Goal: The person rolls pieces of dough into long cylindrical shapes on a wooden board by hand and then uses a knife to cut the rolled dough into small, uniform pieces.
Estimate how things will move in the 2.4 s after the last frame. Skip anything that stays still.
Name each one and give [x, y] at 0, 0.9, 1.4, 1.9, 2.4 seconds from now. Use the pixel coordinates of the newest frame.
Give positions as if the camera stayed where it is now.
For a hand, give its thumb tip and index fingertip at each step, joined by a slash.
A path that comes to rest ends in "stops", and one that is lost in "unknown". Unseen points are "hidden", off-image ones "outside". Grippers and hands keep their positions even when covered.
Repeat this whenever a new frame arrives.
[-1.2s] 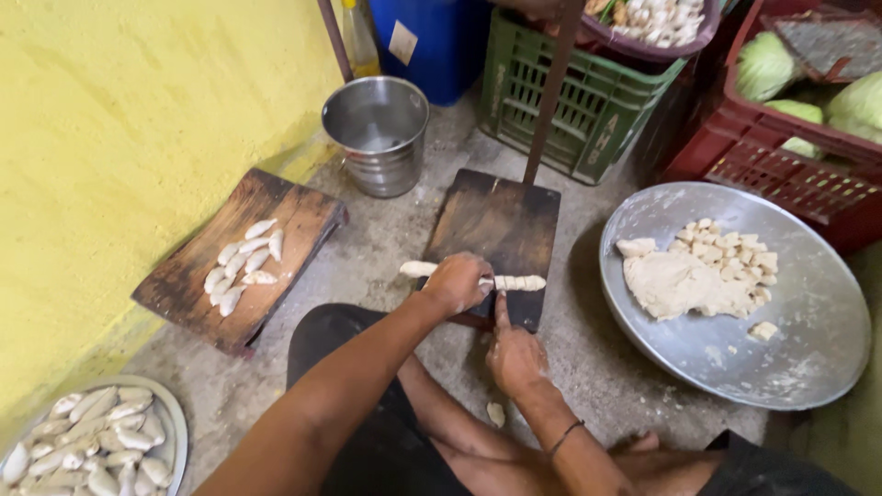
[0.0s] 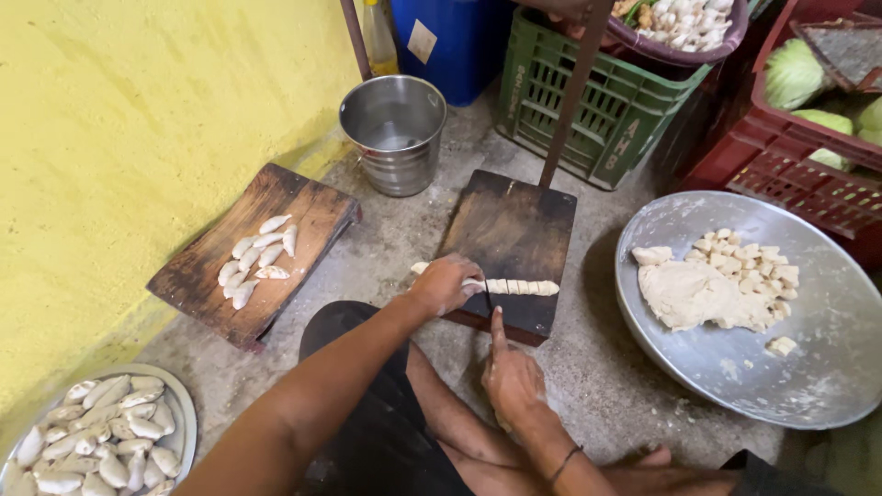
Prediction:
small dark-bladed knife: [489, 302] [472, 296] [462, 290] [487, 252] [487, 313]
rolled dough rope: [466, 281] [458, 284] [450, 283] [447, 282] [453, 277]
left hand: [480, 289]/[480, 279] [462, 291]/[460, 285] [452, 288]/[452, 279] [448, 290]/[447, 275] [453, 286]/[453, 270]
right hand: [497, 360]/[505, 306] [476, 352]/[480, 301] [467, 337]/[473, 293] [489, 301]/[501, 257] [506, 361]/[505, 320]

